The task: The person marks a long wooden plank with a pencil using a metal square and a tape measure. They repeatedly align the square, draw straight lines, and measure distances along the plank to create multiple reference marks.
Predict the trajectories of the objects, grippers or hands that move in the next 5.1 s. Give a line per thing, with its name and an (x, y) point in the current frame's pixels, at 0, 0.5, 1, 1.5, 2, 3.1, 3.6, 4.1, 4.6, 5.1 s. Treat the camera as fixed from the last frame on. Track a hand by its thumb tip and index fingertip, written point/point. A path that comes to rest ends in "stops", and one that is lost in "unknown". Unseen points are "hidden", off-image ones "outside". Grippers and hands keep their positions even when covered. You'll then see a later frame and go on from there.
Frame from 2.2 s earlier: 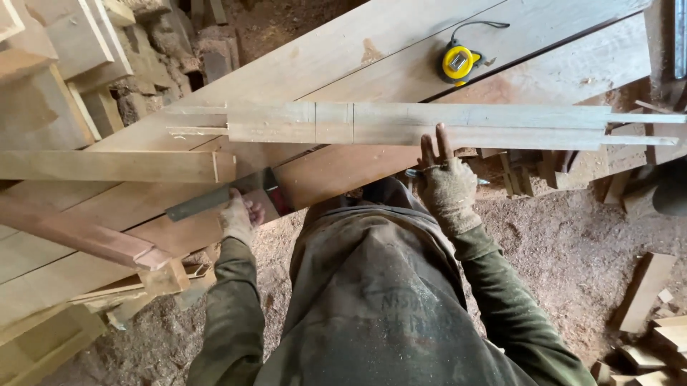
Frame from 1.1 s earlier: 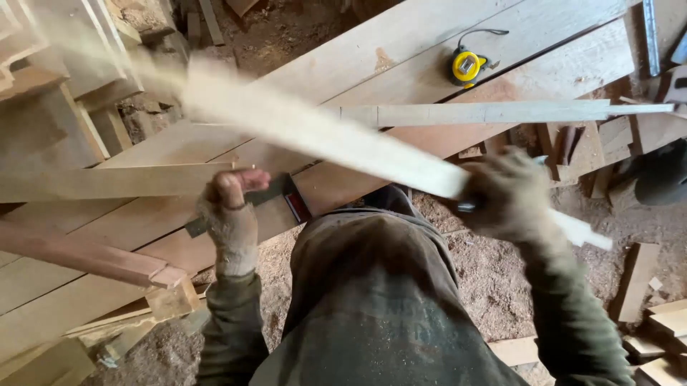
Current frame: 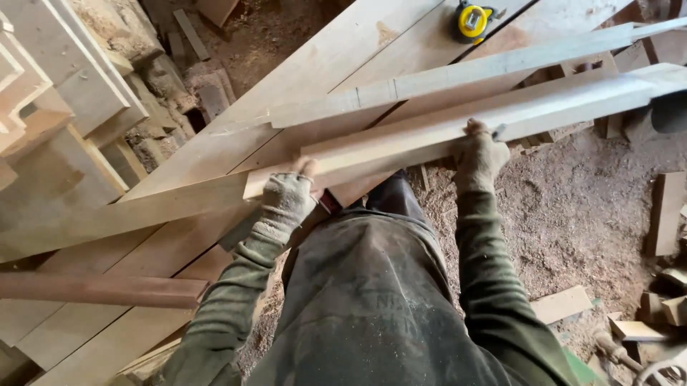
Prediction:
long wooden plank with tenon ends: (462, 129) (450, 103) (448, 109) (462, 107) (459, 105) (451, 109) (450, 107) stops
dark pencil: (497, 132) (483, 113) (635, 115) outside outside hidden hidden (639, 83) (686, 73) (671, 48)
left hand: (320, 191)/(315, 167) (308, 154)/(281, 134) (293, 144)/(279, 138) (296, 141)/(289, 140) (288, 134)/(275, 132) (285, 134)/(272, 131) (284, 131)/(272, 127) (285, 128)/(275, 126) (278, 133)/(270, 129) (278, 134)/(271, 127)
right hand: (470, 117)/(481, 126) (468, 95)/(464, 109) (653, 87)/(657, 89) outside outside unknown

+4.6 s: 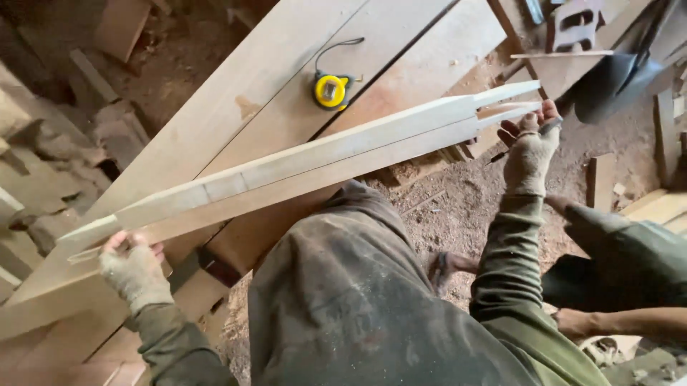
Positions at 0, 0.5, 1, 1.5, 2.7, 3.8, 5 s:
long wooden plank with tenon ends: (317, 178) (320, 178) (324, 178) (321, 178) (314, 182) (295, 190) (295, 190)
metal try square: (199, 259) (199, 259) (199, 259) (199, 259) (199, 259) (199, 259) (188, 250)
dark pencil: (531, 136) (502, 124) (507, 124) (503, 127) (485, 135) (330, 234) (198, 317)
left hand: (135, 237)/(127, 233) (135, 239)/(124, 235) (136, 240)/(127, 234) (135, 236)/(127, 231) (255, 211)/(196, 182) (131, 254)/(135, 256) (192, 327)/(185, 324)
right hand: (534, 115)/(545, 100) (491, 118)/(480, 117) (488, 125)/(473, 120) (487, 128)/(469, 127) (475, 129)/(470, 119) (322, 233)/(318, 222) (191, 334)/(189, 319)

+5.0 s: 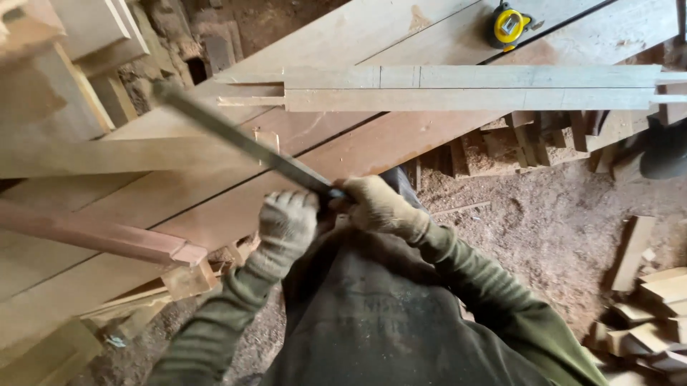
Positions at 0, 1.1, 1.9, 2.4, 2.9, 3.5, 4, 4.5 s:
metal try square: (274, 161) (351, 70) (360, 80) (361, 82) (364, 83) stops
dark pencil: (339, 194) (390, 132) (386, 144) (386, 140) (389, 136) (402, 139) (425, 99) (405, 91)
left hand: (316, 208)/(311, 203) (355, 145)/(372, 79) (353, 151)/(372, 81) (350, 147)/(369, 87) (353, 144)/(373, 85) (349, 143)/(372, 87) stops
right hand: (329, 208)/(327, 195) (370, 126)/(370, 126) (369, 131)/(370, 131) (373, 124)/(371, 126) (375, 120)/(373, 122) (384, 128)/(383, 129) (419, 92)/(418, 80) (401, 81)/(396, 71)

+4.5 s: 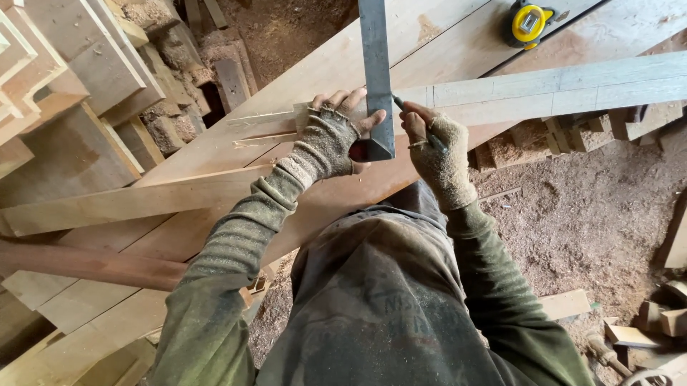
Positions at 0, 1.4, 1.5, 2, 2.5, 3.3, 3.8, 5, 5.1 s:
metal try square: (378, 91) (388, 90) (396, 88) (420, 88) (421, 87) (420, 87) (419, 88) (543, 67) (547, 65)
dark pencil: (419, 121) (416, 160) (422, 160) (451, 153) (456, 151) (472, 117) (465, 174) (565, 147) (571, 147)
left hand: (364, 166)/(383, 111) (373, 166)/(393, 110) (383, 168)/(401, 110) (406, 165)/(426, 106) (404, 164)/(425, 106) (403, 163)/(423, 107) (405, 164)/(424, 107) (508, 152)/(548, 89) (510, 152)/(551, 89)
right hand: (413, 112)/(407, 101) (399, 145)/(390, 139) (409, 144)/(401, 139) (429, 140)/(424, 135) (435, 139)/(427, 137) (465, 101)/(459, 91) (447, 156)/(447, 174) (545, 125)/(536, 127) (551, 124)/(541, 126)

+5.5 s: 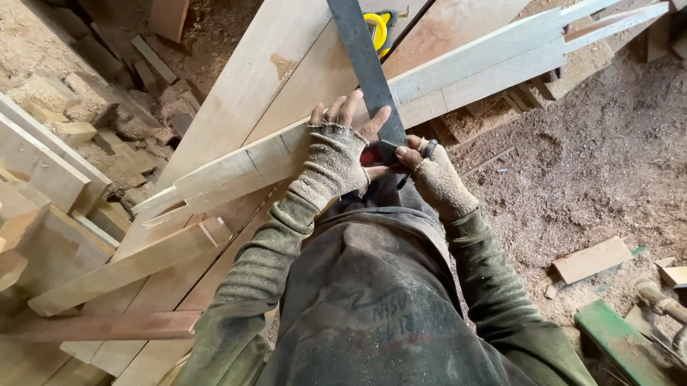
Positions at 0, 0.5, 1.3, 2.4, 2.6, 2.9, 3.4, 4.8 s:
metal try square: (375, 88) (374, 90) (371, 85) (372, 87) (380, 79) (408, 73) (418, 70) (415, 63)
dark pencil: (420, 161) (473, 174) (418, 122) (435, 164) (444, 159) (472, 150) (481, 146) (480, 102)
left hand: (384, 171)/(389, 107) (385, 169)/(388, 111) (383, 167)/(388, 108) (382, 171)/(388, 109) (390, 168)/(397, 104) (412, 159)/(422, 93) (423, 156)/(434, 89) (424, 150)/(434, 89)
right hand: (396, 149)/(390, 146) (470, 151)/(439, 158) (407, 109)/(396, 98) (403, 151)/(396, 150) (413, 146)/(405, 145) (441, 138)/(432, 138) (450, 134)/(439, 135) (468, 88)/(457, 73)

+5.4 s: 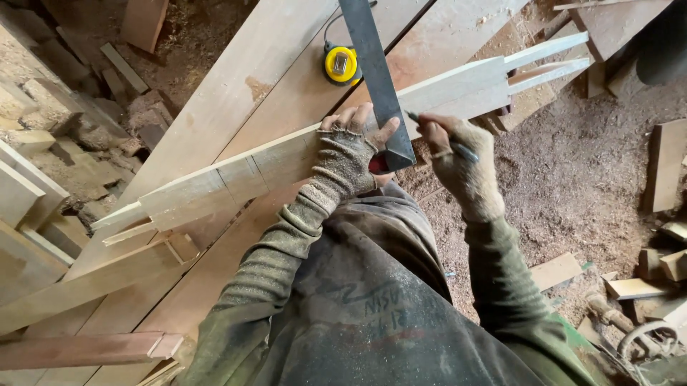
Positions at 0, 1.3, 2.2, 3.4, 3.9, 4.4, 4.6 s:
long wooden plank with tenon ends: (354, 150) (354, 150) (354, 150) (354, 150) (343, 146) (342, 166) (352, 174)
metal try square: (383, 94) (517, 113) outside (430, 0) stops
yellow tape measure: (341, 64) (341, 64) (341, 64) (333, 59) (452, 34) (604, 148) (522, 158)
dark pencil: (443, 137) (503, 181) outside hidden hidden (538, 175) (482, 183)
left hand: (390, 174)/(396, 119) (352, 153)/(350, 112) (209, 265)/(216, 264) (255, 215)/(250, 211) (320, 187)/(301, 170) (314, 193)/(307, 172) (316, 196)/(315, 171)
right hand: (428, 124)/(417, 117) (502, 158)/(504, 152) outside (329, 89)/(343, 49) (414, 56)/(428, 51) (635, 151)/(585, 140) (553, 150)/(512, 152)

